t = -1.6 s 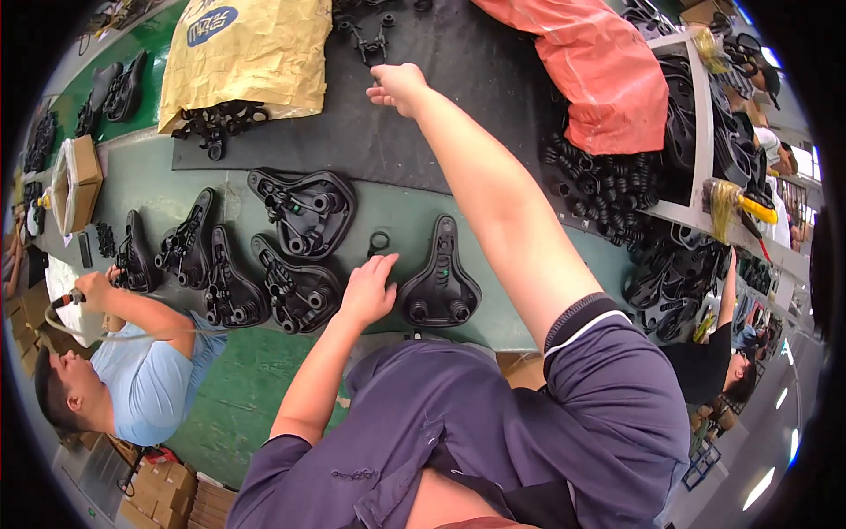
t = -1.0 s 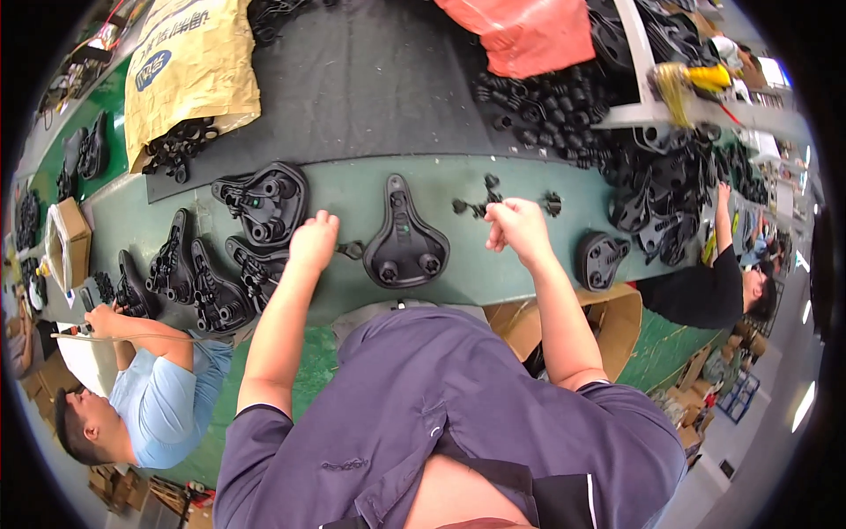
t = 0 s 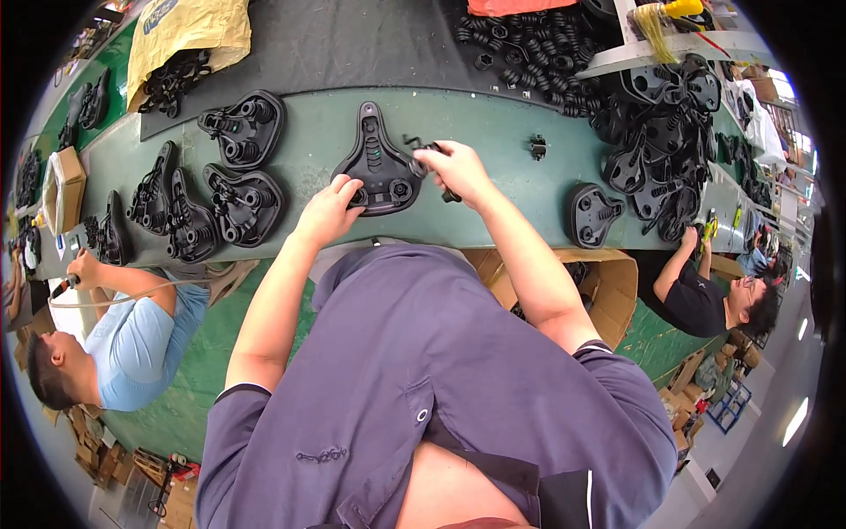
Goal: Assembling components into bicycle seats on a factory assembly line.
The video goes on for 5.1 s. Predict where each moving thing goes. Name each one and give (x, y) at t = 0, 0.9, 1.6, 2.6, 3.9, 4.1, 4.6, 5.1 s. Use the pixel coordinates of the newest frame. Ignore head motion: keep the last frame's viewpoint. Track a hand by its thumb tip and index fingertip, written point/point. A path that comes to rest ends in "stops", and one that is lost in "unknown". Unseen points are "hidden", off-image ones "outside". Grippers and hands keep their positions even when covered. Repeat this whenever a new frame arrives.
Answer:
black bicycle seat: (377, 172) (373, 160) (322, 152) (151, 138) (141, 138) stops
black wire seat rail: (434, 164) (373, 147) (329, 138) hidden hidden hidden hidden hidden
black bicycle seat: (592, 214) (592, 214) (592, 214) (592, 214) (373, 184) (389, 171) (403, 148) (382, 157)
black coil spring: hidden hidden hidden hidden hidden hidden (442, 94) (378, 179)
black coil spring: hidden hidden hidden hidden hidden hidden (456, 99) (422, 169)
left hand: (358, 211)/(357, 185) (377, 157)/(359, 145) (343, 198)/(345, 182) (146, 133)/(159, 125) (344, 181)/(334, 169) (358, 174)/(347, 164) (384, 145)/(378, 118) (375, 194)/(378, 174)
right hand: (418, 157)/(431, 148) (371, 161)/(387, 129) (339, 150)/(357, 125) (530, 181)/(542, 171) (484, 111)/(499, 92) (482, 84)/(502, 67) (437, 109)/(446, 92) (413, 183)/(416, 163)

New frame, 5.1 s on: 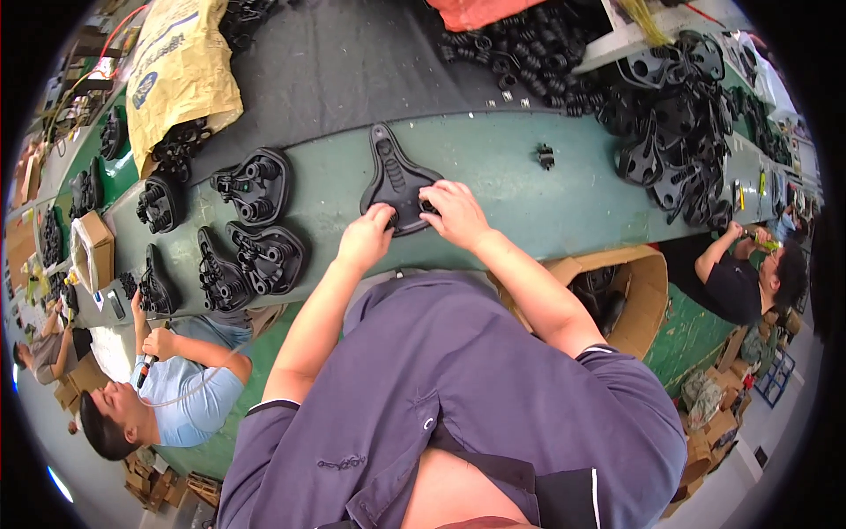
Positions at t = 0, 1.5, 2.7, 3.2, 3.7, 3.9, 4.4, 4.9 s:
black coil spring: (390, 217) (369, 229) stops
black coil spring: (428, 205) (413, 228) stops
bunch of black wire seat rails: hidden outside outside (375, 63) (397, 88) stops
bunch of black wire seat rails: hidden (241, 2) (241, 2) (241, 2) (241, 2) (252, 22) (344, 56) (367, 71)
left hand: (389, 232)/(389, 212) (250, 122)/(219, 142) stops
right hand: (423, 217)/(422, 198) outside outside (342, 54)/(342, 44) (249, 32)/(253, 10) (254, 44)/(252, 22) (334, 77)/(337, 60) (223, 51)/(213, 36)

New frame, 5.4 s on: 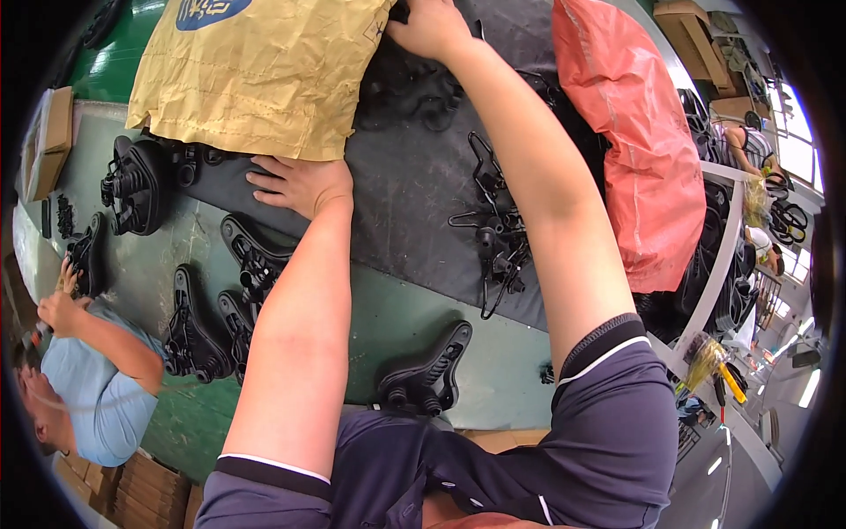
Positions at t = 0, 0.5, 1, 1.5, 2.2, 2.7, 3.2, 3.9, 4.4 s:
bunch of black double-ring brackets: (412, 86) (385, 111) (400, 234) stops
black double-ring bracket: hidden hidden (434, 318) (434, 318) (379, 324) (361, 341) (360, 353) (373, 384) (403, 389)
black wire seat rail: hidden hidden hidden hidden (525, 286) (494, 376) (489, 360) (470, 383) (478, 404)
left hand: (319, 139)/(261, 147) (322, 141)/(261, 148) (320, 133)/(269, 140) (398, 266)/(381, 242) (357, 343)/(356, 331) (352, 380)/(354, 362) (345, 344)/(369, 328) (354, 387)/(358, 365) (389, 388)/(403, 374)
right hand: (386, 23)/outside (390, 97)/(378, 81) (418, 131)/(426, 109) (443, 205)/(452, 172) (527, 314)/(534, 296) (522, 370)/(525, 359) (479, 390)/(486, 383) (452, 388)/(488, 376) (470, 406)/(476, 394)

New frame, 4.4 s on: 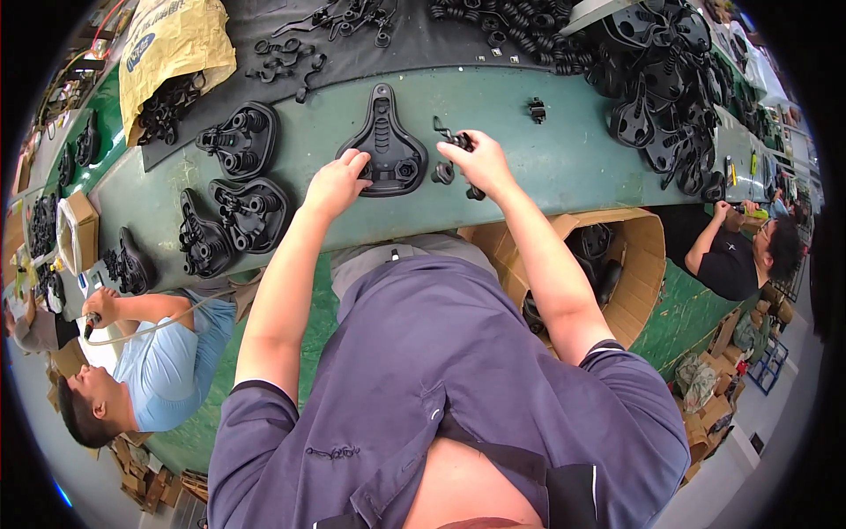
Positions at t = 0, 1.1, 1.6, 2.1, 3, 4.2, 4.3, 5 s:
black bicycle seat: (383, 151) (376, 122) (369, 146) (100, 193) outside hidden hidden hidden
black wire seat rail: (456, 149) (383, 130) (387, 137) (176, 151) hidden hidden hidden hidden
left hand: (363, 184)/(363, 160) (379, 139)/(364, 133) (365, 183)/(367, 188) (197, 171)/(200, 159) (222, 123)/(210, 126) (428, 232)/(433, 227) (425, 235)/(430, 230) (498, 303)/(503, 297)
right hand: (439, 147)/(452, 146) (371, 148)/(395, 113) (387, 147)/(405, 133) (238, 184)/(234, 157) (437, 508)/(488, 468) (452, 515)/(477, 501) (454, 517)/(478, 504) (518, 519)/(530, 507)

